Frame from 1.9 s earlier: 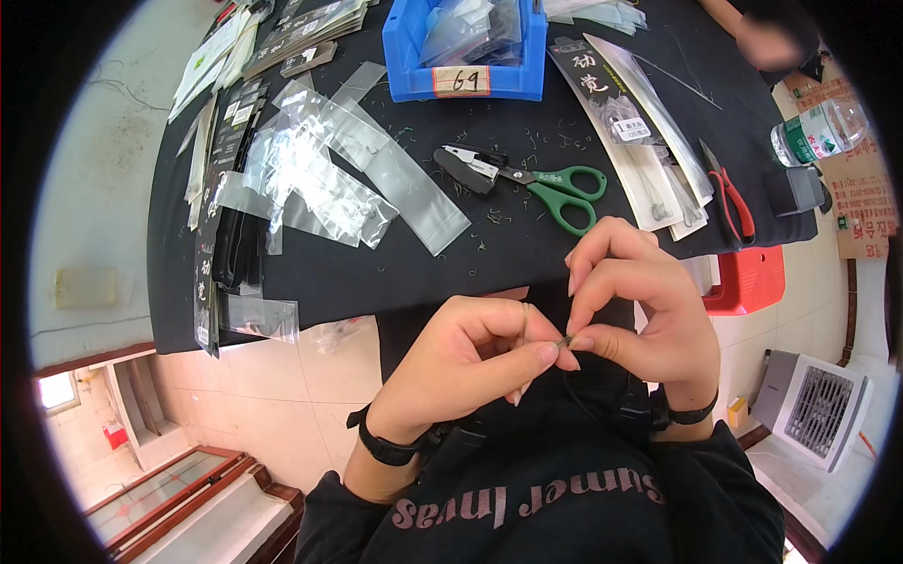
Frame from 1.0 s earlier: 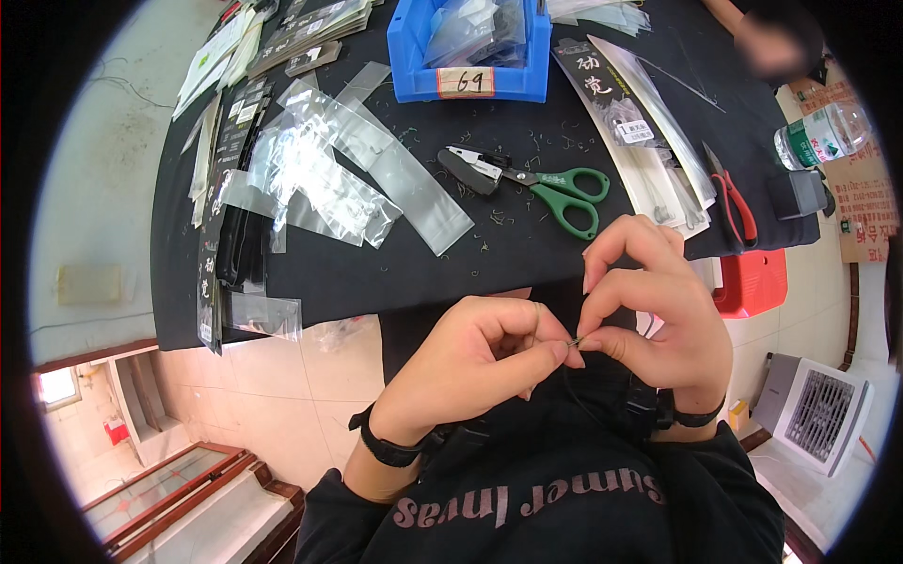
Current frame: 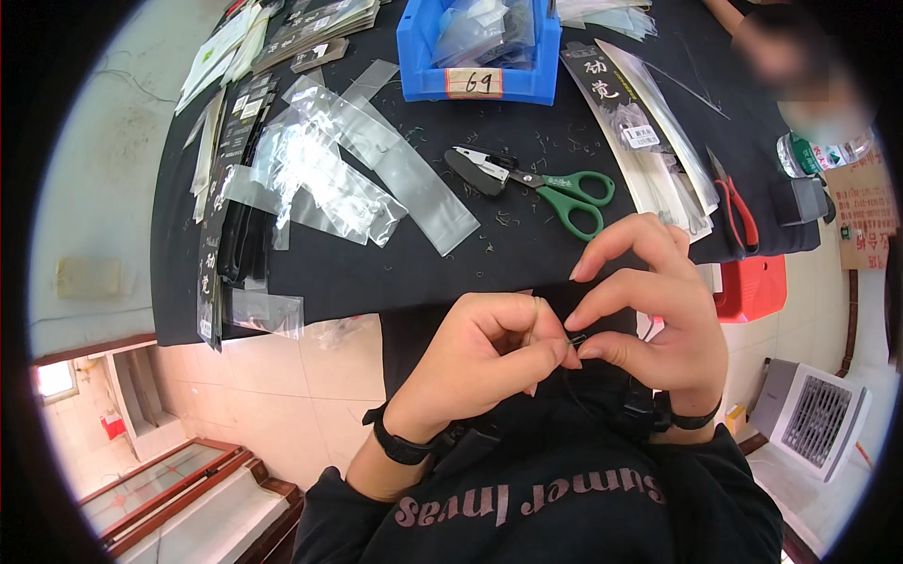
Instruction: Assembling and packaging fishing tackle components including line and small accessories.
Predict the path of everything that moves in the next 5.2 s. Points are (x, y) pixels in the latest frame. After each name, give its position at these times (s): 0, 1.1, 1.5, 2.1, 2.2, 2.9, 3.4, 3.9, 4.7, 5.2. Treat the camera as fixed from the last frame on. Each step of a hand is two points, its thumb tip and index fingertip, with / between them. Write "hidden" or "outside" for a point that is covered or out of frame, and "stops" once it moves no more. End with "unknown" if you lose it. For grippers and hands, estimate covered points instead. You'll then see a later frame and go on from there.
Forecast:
green-handled scissors: (555, 189) (593, 199) (633, 289) (584, 321) (577, 324) (564, 330) (582, 324) (606, 216) (548, 321) (549, 320)
fishing hooks tied with line: (576, 338) (497, 290) (510, 310) (506, 311) (501, 309) (506, 309) (508, 307) (471, 296) (499, 302) (502, 301)
left hand: (557, 345)/(558, 360) (482, 309)/(496, 320) (492, 338)/(494, 334) (487, 340)/(490, 337) (483, 336)/(484, 336) (493, 337)/(488, 333) (496, 335)/(495, 329) (459, 304)/(478, 321) (490, 331)/(492, 325) (492, 332)/(494, 325)
right hand: (583, 355)/(594, 326) (638, 221)/(648, 202) (643, 326)/(656, 299) (604, 351)/(632, 300) (605, 352)/(630, 307) (603, 353)/(623, 313) (600, 346)/(627, 315) (638, 255)/(642, 213) (598, 341)/(626, 302) (600, 338)/(625, 304)

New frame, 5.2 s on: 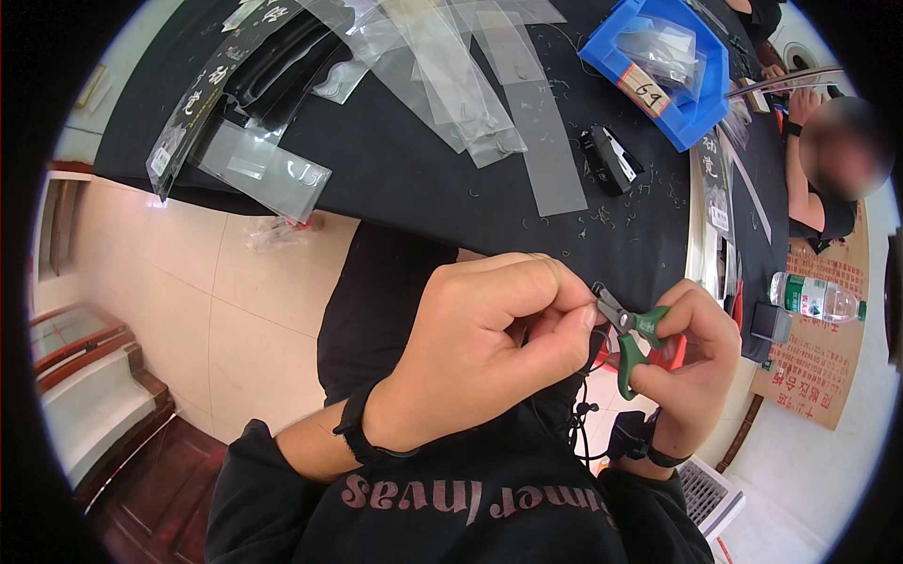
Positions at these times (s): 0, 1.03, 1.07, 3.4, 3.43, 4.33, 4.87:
green-handled scissors: (631, 330) (691, 312) (687, 309) (645, 379) (645, 379) (634, 391) (687, 351)
fishing hooks tied with line: (597, 293) (603, 317) (605, 321) (616, 380) (616, 380) (612, 389) (597, 339)
left hand: (571, 319)/(576, 313) (581, 332)/(582, 334) (583, 337)/(583, 340) (597, 390)/(591, 398) (597, 390)/(590, 398) (593, 400)/(587, 405) (581, 361)/(579, 370)
right hand: (627, 360)/(665, 341) (632, 345)/(661, 311) (630, 341)/(656, 305) (622, 395)/(642, 362) (622, 395)/(643, 362) (626, 405)/(648, 375) (651, 388)/(684, 365)

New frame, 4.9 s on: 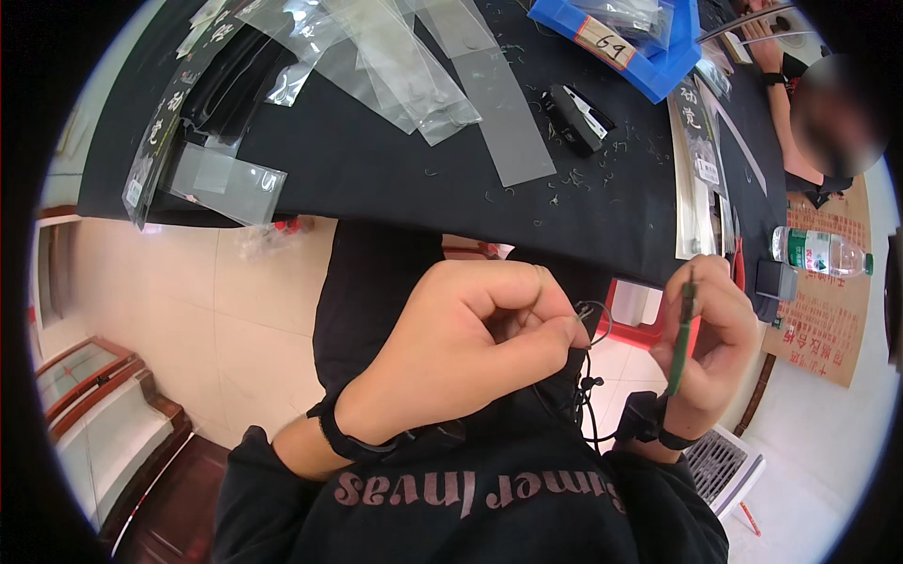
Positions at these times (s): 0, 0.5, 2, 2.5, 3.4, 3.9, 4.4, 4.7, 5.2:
green-handled scissors: (686, 317) (632, 338) (625, 339) (696, 332) (641, 230) (603, 189) (612, 176) (638, 181) (638, 181)
fishing hooks tied with line: (581, 312) (584, 301) hidden (579, 294) (475, 283) (426, 248) (741, 183) hidden hidden
left hand: (565, 337)/(565, 347) (559, 326)/(563, 323) unknown
right hand: (650, 360)/(684, 332) (629, 373)/(668, 345) (626, 369)/(652, 350) (657, 346)/(690, 340) (647, 265)/(656, 232) (595, 226)/(620, 226) (620, 194)/(645, 192) unknown

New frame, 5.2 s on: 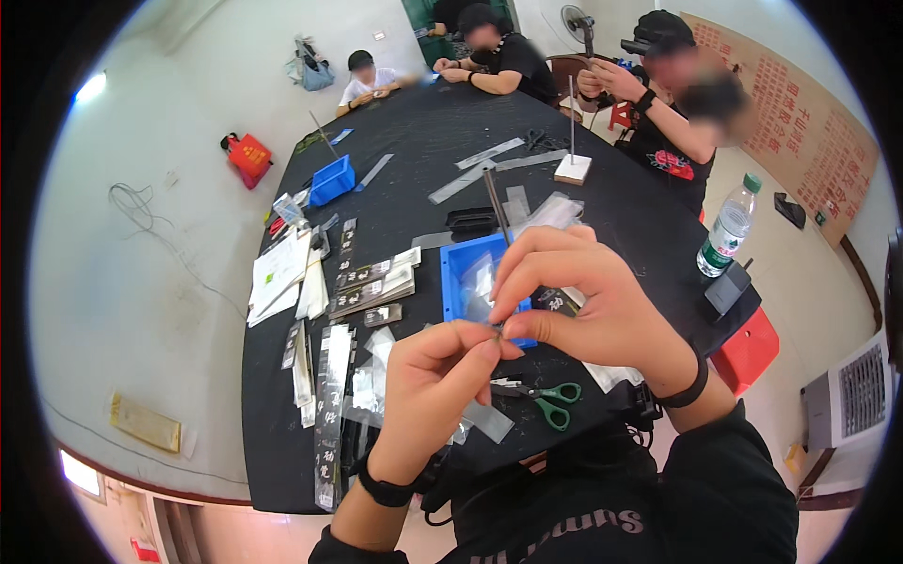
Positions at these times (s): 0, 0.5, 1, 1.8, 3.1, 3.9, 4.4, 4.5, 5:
fishing hooks tied with line: (498, 331) (496, 229) (489, 172) (495, 171) (504, 185) (491, 243) (501, 248) (502, 248) hidden
left hand: (491, 345)/(507, 345) (485, 229)/(506, 250) (479, 179)/(501, 192) (482, 174)/(503, 186) (457, 379)/(476, 368) (465, 377)/(459, 364) (512, 381)/(518, 374) (514, 380)/(520, 374) (544, 380)/(547, 378)
right hand: (512, 336)/(511, 319) (512, 216)/(513, 202) (492, 162)/(495, 149) (496, 159)/(504, 158) (517, 172)/(525, 169) (493, 275)/(496, 273) (498, 284)/(500, 278) (499, 283)/(505, 271) (505, 312)/(491, 318)

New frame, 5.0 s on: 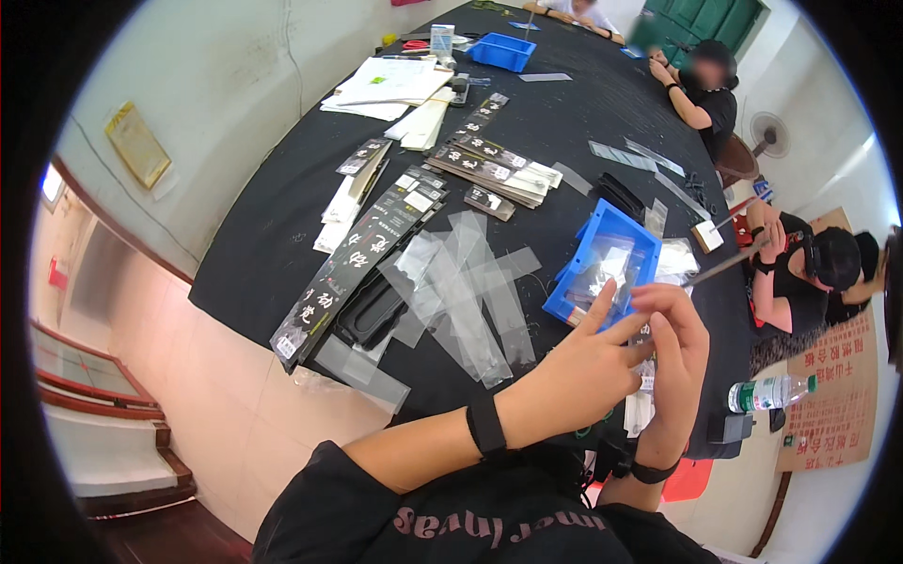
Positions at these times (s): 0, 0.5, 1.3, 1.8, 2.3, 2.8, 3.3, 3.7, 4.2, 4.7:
clear plastic sleeve: hidden hidden (616, 155) (616, 155) (640, 151) (723, 174) (662, 374) (669, 419) (807, 308) (774, 200)
left hand: (621, 389)/(621, 388) (624, 382)/(621, 376) (627, 368)/(627, 370) (629, 377)/(626, 378) (627, 376)/(628, 378) (622, 360)/(656, 360) (640, 363)/(658, 346) (641, 367)/(645, 358) (630, 371)/(648, 353) (624, 372)/(639, 370)
right hand: (657, 315)/(641, 308) (672, 301)/(662, 294) (645, 169)/(636, 161) (632, 168)/(630, 165) (639, 145)/(640, 146) (725, 201)/(729, 170) (652, 390)/(690, 315) (639, 371)/(658, 339) (771, 272)/(766, 268) (771, 205)/(763, 203)

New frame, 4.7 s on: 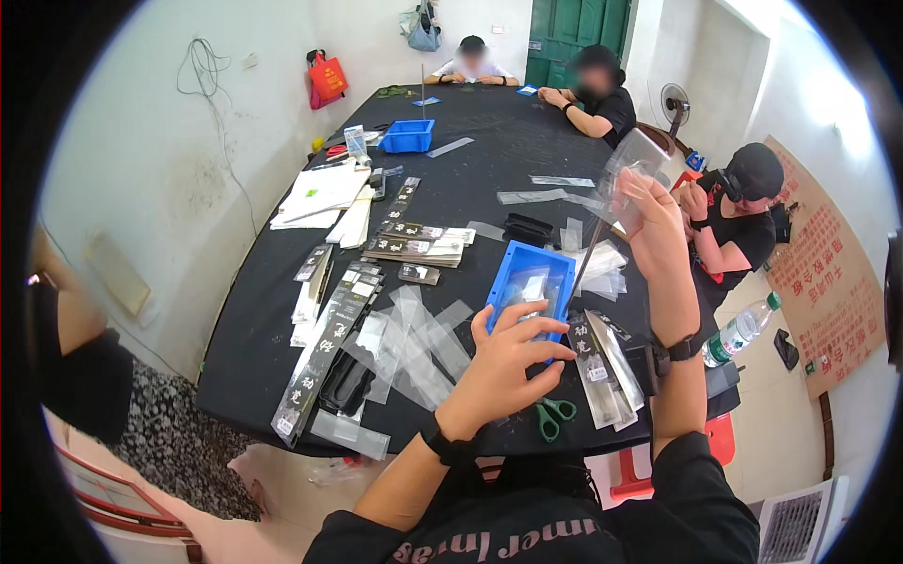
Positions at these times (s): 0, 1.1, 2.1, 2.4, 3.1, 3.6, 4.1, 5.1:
clear plastic sleeve: (631, 169) (662, 261) (581, 248) (577, 243) (488, 347) (440, 399) (443, 393) (447, 414)
left hand: (555, 369)/(568, 362) (549, 368)/(565, 367) (601, 202)/(590, 192) (600, 196)/(585, 189) (295, 234)/(300, 224) (446, 400)/(443, 397) (460, 394)/(453, 390) (449, 419)/(454, 416)
right hand: (631, 175)/(625, 177) (600, 227)/(594, 206) (561, 304)/(556, 302) (562, 307)/(557, 293) (705, 414)/(704, 403) (659, 412)/(658, 398) (662, 398)/(658, 386) (667, 396)/(659, 382)

